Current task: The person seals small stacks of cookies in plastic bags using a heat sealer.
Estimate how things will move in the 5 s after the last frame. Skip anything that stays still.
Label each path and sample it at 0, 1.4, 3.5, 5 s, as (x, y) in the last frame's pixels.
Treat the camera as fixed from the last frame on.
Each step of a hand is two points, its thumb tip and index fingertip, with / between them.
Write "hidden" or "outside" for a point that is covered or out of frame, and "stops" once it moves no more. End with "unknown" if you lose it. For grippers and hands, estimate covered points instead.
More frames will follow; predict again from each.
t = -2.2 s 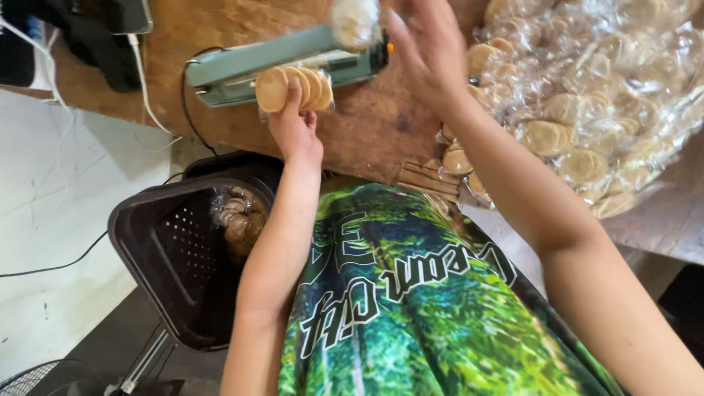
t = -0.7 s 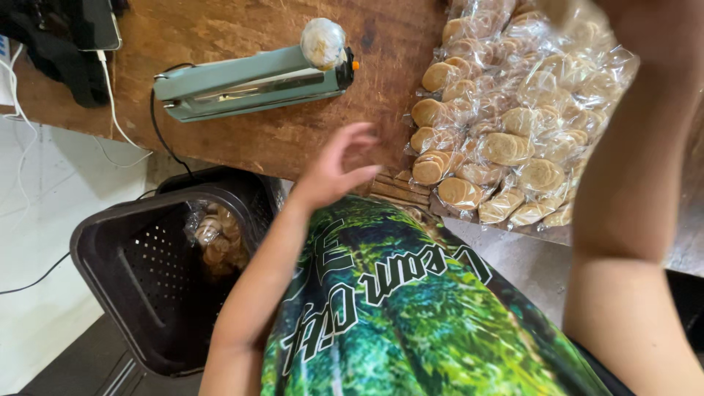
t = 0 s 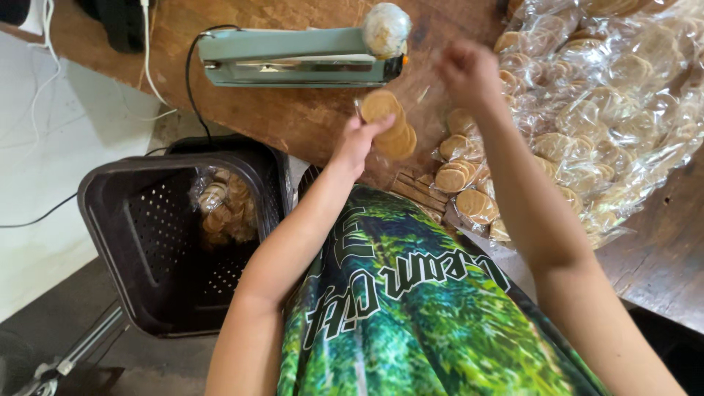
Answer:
clear bag of cookies: (387, 123) (313, 82) hidden hidden
clear bag of cookies: hidden hidden (613, 15) (365, 83)
left hand: (389, 118)/(390, 109) (302, 80)/(298, 75) (388, 148)/(387, 112) (360, 79)/(348, 71)
right hand: (440, 61)/(448, 69) outside outside (486, 19)/(503, 18)

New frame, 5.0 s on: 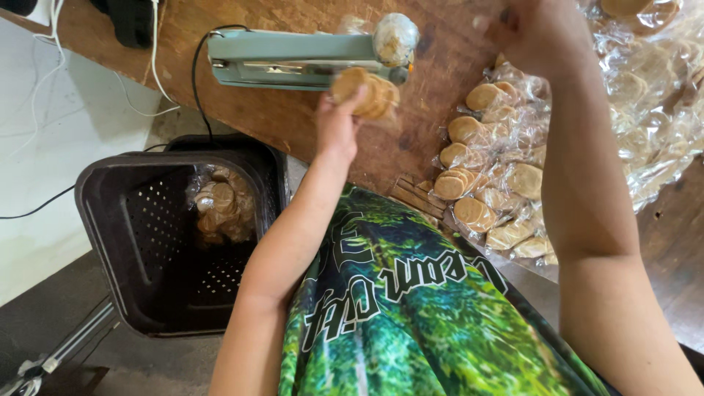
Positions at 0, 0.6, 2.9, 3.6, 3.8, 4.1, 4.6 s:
clear bag of cookies: (365, 92) (322, 82) hidden hidden hidden hidden hidden
clear bag of cookies: hidden hidden (644, 12) (425, 115) (401, 123) (360, 99) (307, 82)
left hand: (361, 89)/(348, 81) (312, 82)/(306, 77) (253, 214)/(232, 185) (436, 119)/(436, 103) (408, 121)/(410, 109) (354, 90)/(350, 85) (294, 74)/(288, 71)
right hand: (485, 35)/(502, 35) outside outside (492, 91)/(510, 93) (439, 90)/(446, 78) outside outside

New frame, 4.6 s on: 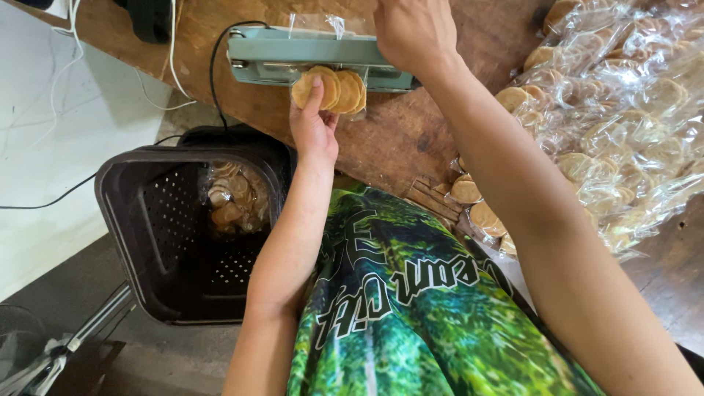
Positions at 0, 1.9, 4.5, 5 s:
clear bag of cookies: hidden (564, 45) (370, 82) hidden
left hand: (316, 82)/(309, 77) (279, 203)/(250, 166) (376, 83)/(351, 66) (215, 199)/(191, 193)
right hand: (382, 7)/(381, 2) (595, 36)/(607, 20) unknown

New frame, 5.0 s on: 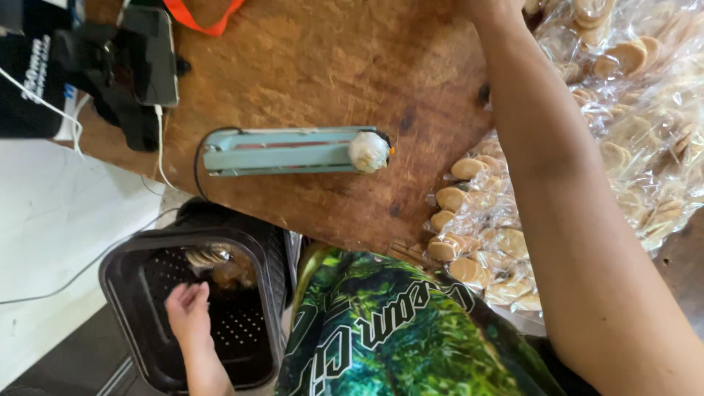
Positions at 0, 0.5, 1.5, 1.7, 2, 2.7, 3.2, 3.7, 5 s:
teal heat sealer with lever arm: (297, 153) (297, 153) (286, 164) (286, 159) (286, 157) (290, 156) stops
clear bag of cookies: hidden (449, 104) (296, 189) (296, 188) (299, 185) (298, 185) (228, 264) hidden hidden
left hand: (209, 284)/(188, 279) (370, 231)/(384, 205) (287, 193)/(279, 181) (287, 193)/(279, 180) (294, 190)/(288, 179) (304, 184)/(285, 176) (236, 281)/(210, 259) (275, 282)/(255, 266) (305, 194)/(298, 185)

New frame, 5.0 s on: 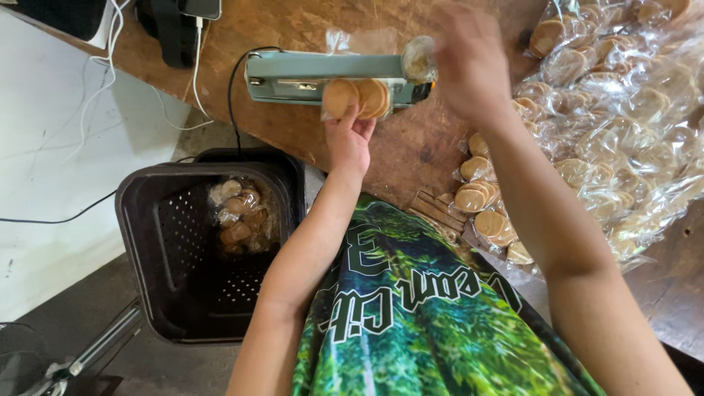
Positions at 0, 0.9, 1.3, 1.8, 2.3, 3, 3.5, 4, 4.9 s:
clear bag of cookies: (355, 97) (349, 100) (349, 96) (260, 187) hidden hidden hidden hidden hidden
clear bag of cookies: hidden hidden hidden hidden hidden (439, 140) (377, 110) (342, 104) (339, 98)
left hand: (354, 101)/(344, 95) (347, 108)/(340, 100) (356, 98)/(339, 90) (262, 203)/(250, 182) (344, 172)/(358, 163) (447, 151)/(448, 129) (378, 116)/(375, 106) (331, 106)/(330, 99) (343, 96)/(327, 90)
right hand: (444, 40)/(449, 4) (392, 19)/outside (393, 24)/outside unknown

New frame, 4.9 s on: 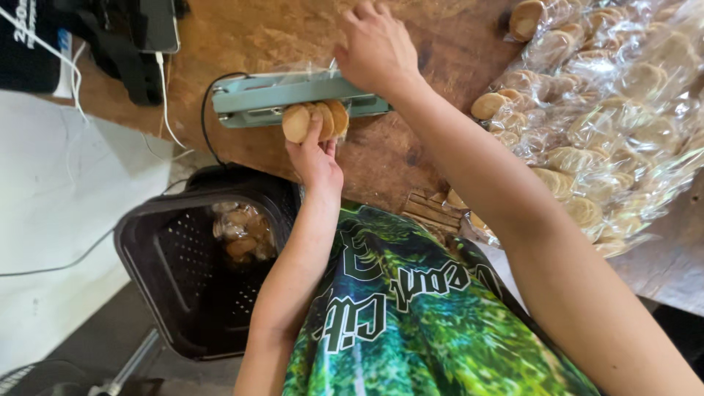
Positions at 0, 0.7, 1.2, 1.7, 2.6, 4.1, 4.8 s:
clear bag of cookies: (316, 119) (207, 254) (233, 235) hidden hidden hidden hidden
clear bag of cookies: hidden hidden outside (436, 152) (302, 139) (291, 176) (234, 280)
clear bag of cookies: hidden hidden hidden outside outside outside (461, 111)
left hand: (318, 119)/(302, 113) (210, 248)/(207, 244) (204, 245)/(196, 255) (393, 172)/(406, 161) (300, 134)/(294, 125) (291, 186)/(283, 174) (385, 168)/(391, 151)

